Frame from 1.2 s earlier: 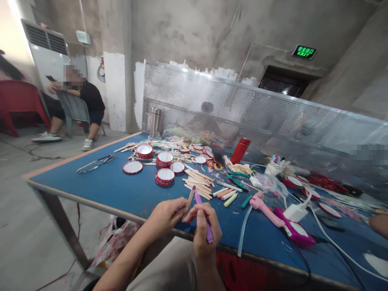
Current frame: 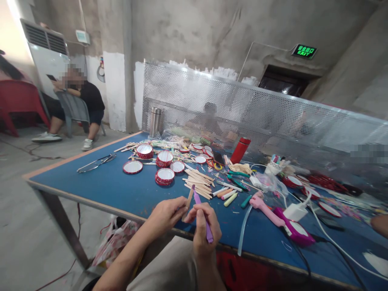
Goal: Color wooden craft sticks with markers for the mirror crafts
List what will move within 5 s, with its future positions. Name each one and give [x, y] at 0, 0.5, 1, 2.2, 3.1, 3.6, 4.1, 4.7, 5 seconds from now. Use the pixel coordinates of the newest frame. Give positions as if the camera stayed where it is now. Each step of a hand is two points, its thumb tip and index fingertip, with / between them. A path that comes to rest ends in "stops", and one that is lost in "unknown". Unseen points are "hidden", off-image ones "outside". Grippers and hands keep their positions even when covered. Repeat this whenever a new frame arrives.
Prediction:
purple marker: [203, 216] [202, 215] [203, 213] [204, 214] [204, 215] [205, 215] [203, 217] [238, 205] [234, 205]
right hand: [200, 211]/[193, 211] [200, 210]/[192, 209] [200, 208]/[193, 208] [200, 210]/[193, 209] [201, 210]/[194, 210] [202, 209]/[197, 208] [198, 214]/[198, 206] [243, 207]/[236, 197] [240, 202]/[235, 196]

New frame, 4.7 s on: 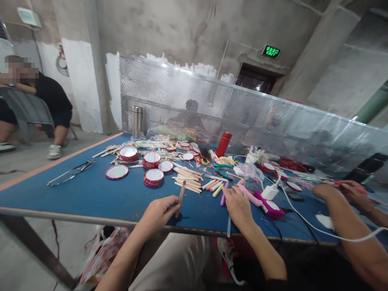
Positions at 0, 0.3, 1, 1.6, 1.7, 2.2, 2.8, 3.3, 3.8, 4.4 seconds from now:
right hand: [229, 195]/[223, 188] [227, 191]/[222, 186] [211, 183]/[210, 184] [206, 174]/[208, 172] [215, 173]/[215, 174] [232, 178]/[225, 180] [223, 189]/[222, 190] [234, 175]/[229, 176] [226, 189]/[224, 190] unknown

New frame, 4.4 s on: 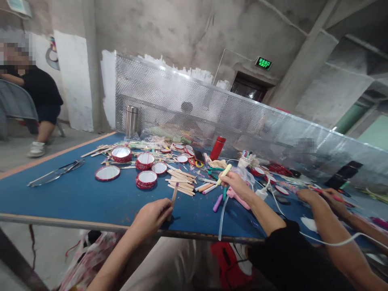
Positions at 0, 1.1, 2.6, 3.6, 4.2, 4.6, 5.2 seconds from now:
teal green marker: [225, 193] hidden [223, 194] [212, 205] [195, 208] [200, 206] [198, 205]

